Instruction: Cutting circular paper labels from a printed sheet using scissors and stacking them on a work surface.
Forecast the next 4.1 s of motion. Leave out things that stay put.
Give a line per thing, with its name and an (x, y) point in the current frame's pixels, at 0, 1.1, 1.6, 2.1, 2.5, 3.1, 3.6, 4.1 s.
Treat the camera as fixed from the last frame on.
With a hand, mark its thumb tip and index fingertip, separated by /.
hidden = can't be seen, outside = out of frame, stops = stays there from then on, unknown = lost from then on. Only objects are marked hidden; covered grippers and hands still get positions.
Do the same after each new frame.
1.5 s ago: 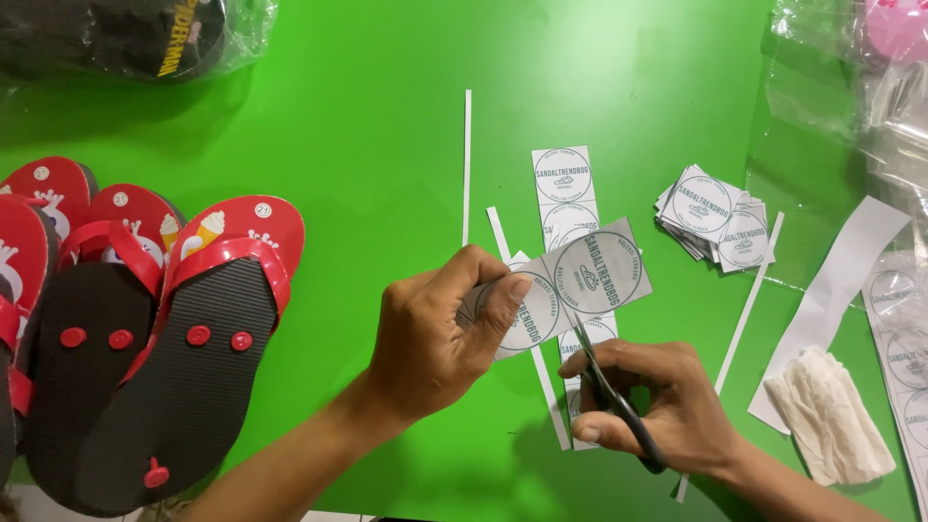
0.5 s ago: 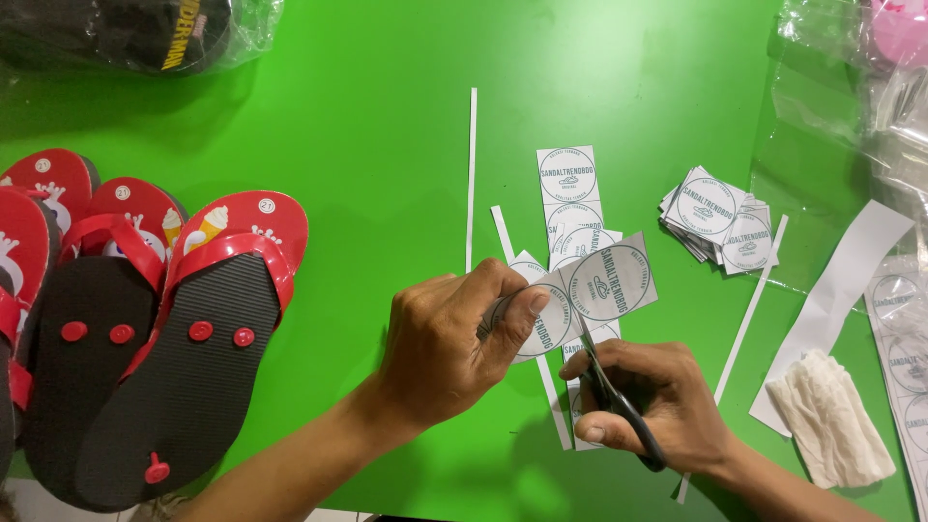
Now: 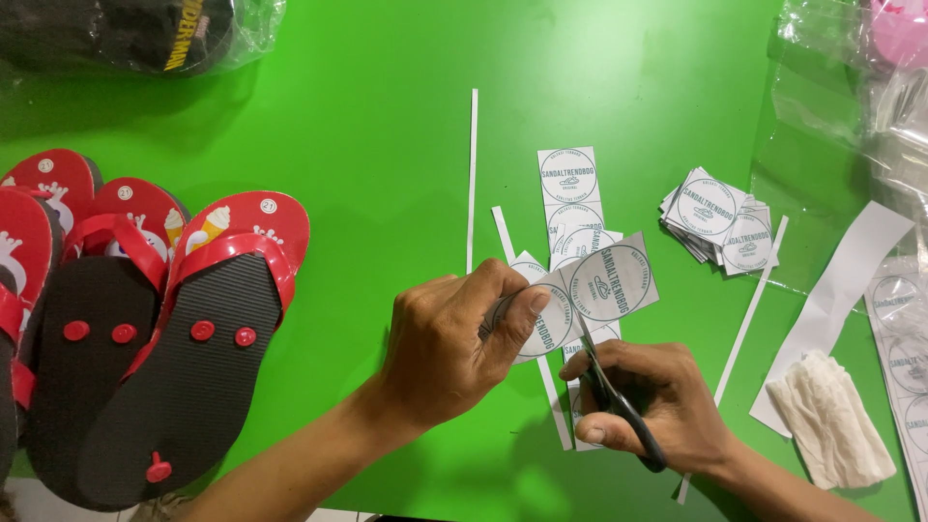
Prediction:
short strip of printed labels: (568, 299) (570, 299) (570, 298) (570, 298) (577, 307) stops
left hand: (539, 298)/(514, 308) (539, 300)/(515, 307) (536, 300)/(515, 308) (537, 298)/(516, 307) (545, 306)/(524, 312) (553, 313)/(531, 320) stops
right hand: (579, 432)/(566, 387) (582, 431)/(569, 390) (576, 422)/(574, 395) (580, 419)/(574, 396) stops

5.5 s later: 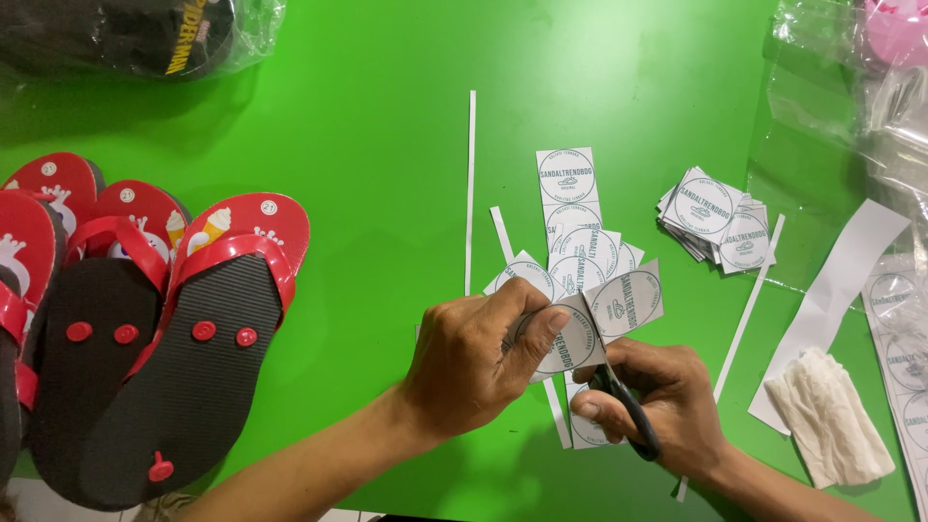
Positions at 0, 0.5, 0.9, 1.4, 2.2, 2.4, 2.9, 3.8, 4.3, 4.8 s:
black-handled scissors: (615, 383) (615, 366) (667, 337) (636, 358) (611, 393) stops
short strip of printed labels: (574, 328) (548, 328) (569, 327) (532, 266) (567, 297) stops
left hand: (558, 317)/(536, 324) (551, 304)/(531, 314) (567, 318)/(537, 317) (500, 262)/(485, 285) (534, 297)/(522, 309) stops
right hand: (577, 403)/(580, 393) (581, 384)/(579, 369) (614, 347)/(619, 318) (599, 387)/(586, 350) (582, 433)/(568, 394) (580, 432)/(567, 394) (580, 434)/(567, 392) (579, 428)/(575, 399) (578, 422)/(577, 402) (575, 417)/(579, 403)

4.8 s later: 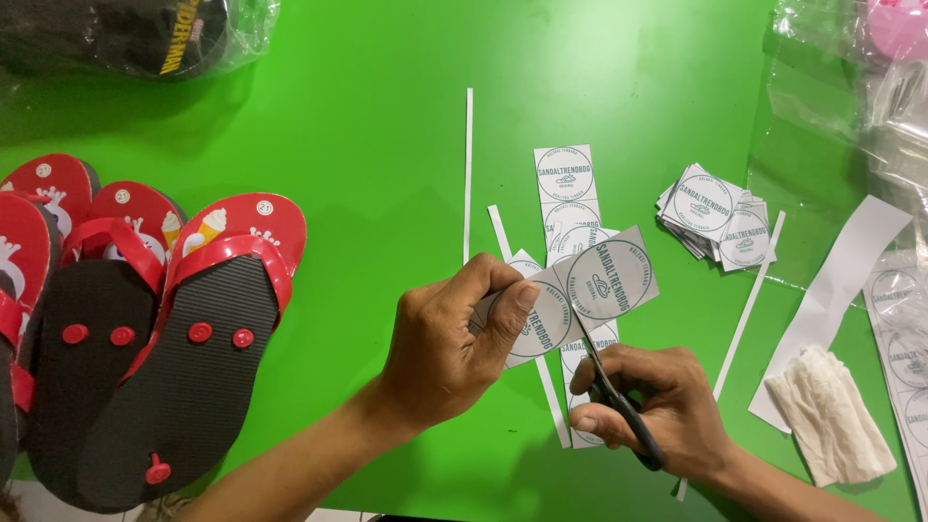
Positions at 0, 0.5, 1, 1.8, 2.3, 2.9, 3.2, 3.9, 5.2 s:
black-handled scissors: (608, 389) (608, 388) (612, 388) (612, 386) (614, 388) (615, 387) (615, 388) (615, 385) (696, 321)
short strip of printed labels: (564, 297) (563, 298) (576, 312) (574, 313) (579, 327) (577, 328) (576, 328) (571, 336) (562, 311)
left hand: (528, 296)/(517, 309) (531, 298)/(516, 312) (544, 309)/(529, 317) (544, 310)/(528, 321) (555, 320)/(538, 329) (554, 319)/(538, 329) (554, 319)/(538, 329) (557, 323)/(539, 328) (550, 306)/(533, 315)
right hand: (573, 418)/(578, 403) (575, 420)/(578, 404) (577, 418)/(573, 394) (577, 415)/(578, 396) (578, 419)/(578, 396) (577, 413)/(578, 392) (576, 413)/(577, 392) (578, 410)/(577, 389) (636, 332)/(650, 298)

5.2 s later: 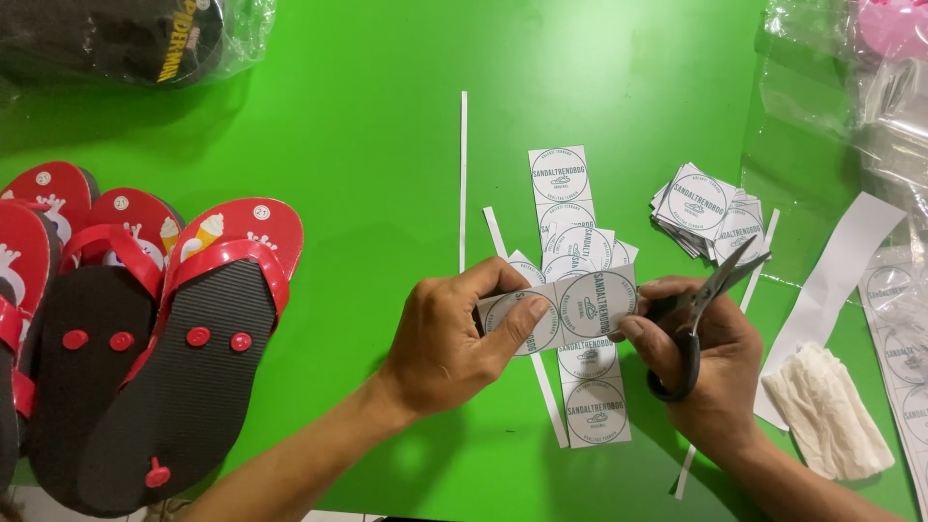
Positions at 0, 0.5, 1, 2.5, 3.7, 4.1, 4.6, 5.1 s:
black-handled scissors: (690, 319) (600, 380) stops
short strip of printed labels: (557, 310) (525, 264) (556, 297) (557, 297) (555, 297) (557, 297) (565, 308) (564, 309)
left hand: (544, 305)/(528, 314) (498, 268)/(484, 279) (535, 307)/(522, 302) (532, 305)/(511, 310) (529, 303)/(509, 312) (531, 304)/(514, 314) (541, 311)/(519, 324) (538, 309)/(519, 324)
right hand: (631, 330)/(645, 297) (573, 420)/(562, 389) (571, 431)/(561, 394) (572, 426)/(567, 396) (568, 418)/(570, 398) stops

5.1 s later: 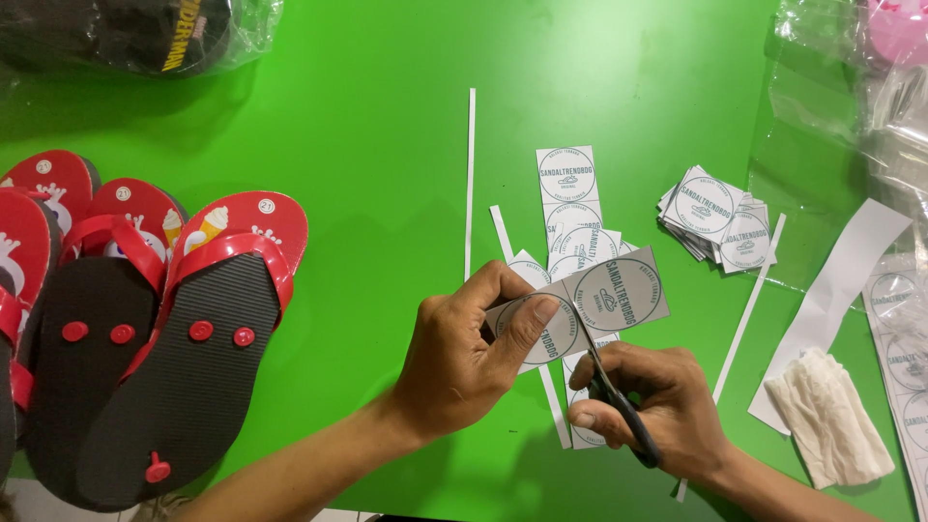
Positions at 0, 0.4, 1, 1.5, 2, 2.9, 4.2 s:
short strip of printed labels: (574, 310) (574, 312) (579, 323) (578, 322) (584, 332) (582, 332) (559, 349)
left hand: (549, 311)/(528, 325) (551, 314)/(541, 330) (560, 320)/(546, 337) (557, 320)/(547, 336) (567, 328)/(544, 349) (565, 328)/(547, 348) (564, 319)/(550, 342)
right hand: (575, 417)/(577, 398) (573, 418)/(573, 395) (579, 423)/(574, 398) (579, 418)/(574, 397) (579, 422)/(591, 413) (578, 416)/(583, 402) (577, 415)/(583, 407)

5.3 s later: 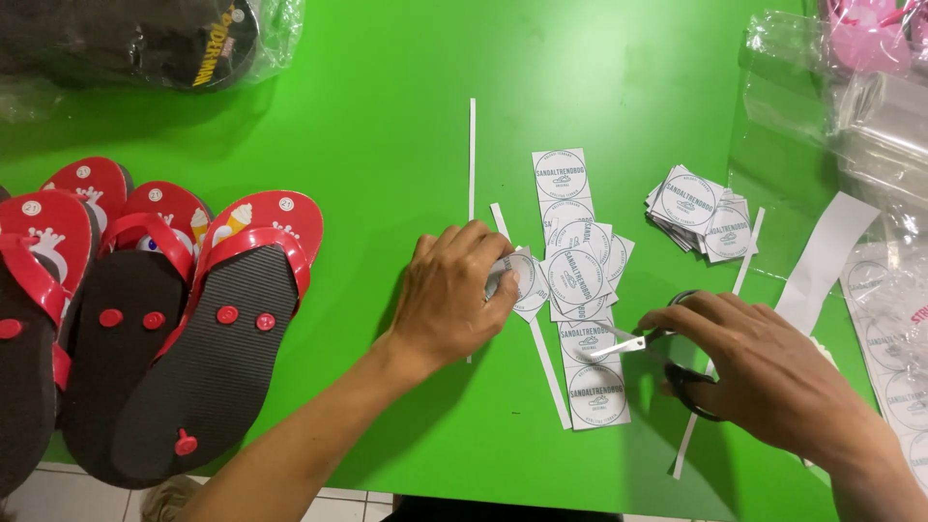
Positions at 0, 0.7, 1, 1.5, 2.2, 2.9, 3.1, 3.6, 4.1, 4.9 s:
black-handled scissors: (660, 348) (665, 380) stops
short strip of printed labels: (519, 281) (518, 284) (520, 286) (523, 289) (499, 243) (515, 243) (521, 246) (525, 248) (530, 266) hidden
bunch of loose cut labels: (583, 271) (583, 271) (579, 269) (572, 283) (611, 240) (592, 301) (587, 291) (589, 298) (608, 263) (659, 210)
long strip of printed labels: (584, 331) (584, 331) (584, 331) (584, 331) (584, 331) (570, 293) (571, 303) stops
thin white paper offcut: (534, 326) (534, 326) (534, 326) (534, 326) (518, 291) (517, 278) stops
left hand: (514, 272)/(510, 258) (533, 313)/(516, 253) (533, 314)/(517, 247) (529, 309)/(531, 269) (501, 258)/(517, 219) (506, 256)/(519, 228) (518, 261)/(521, 235) (519, 266)/(520, 238) (528, 278)/(538, 258) (549, 323)/(544, 283)
right hand: (672, 393)/(645, 322) (582, 346)/(588, 208) (580, 330)/(576, 224) (578, 324)/(569, 253) (608, 270)/(604, 236) (589, 319)/(591, 282) (591, 325)/(568, 259) (586, 328)/(571, 284) (600, 290)/(595, 246) (604, 236)/(590, 161)

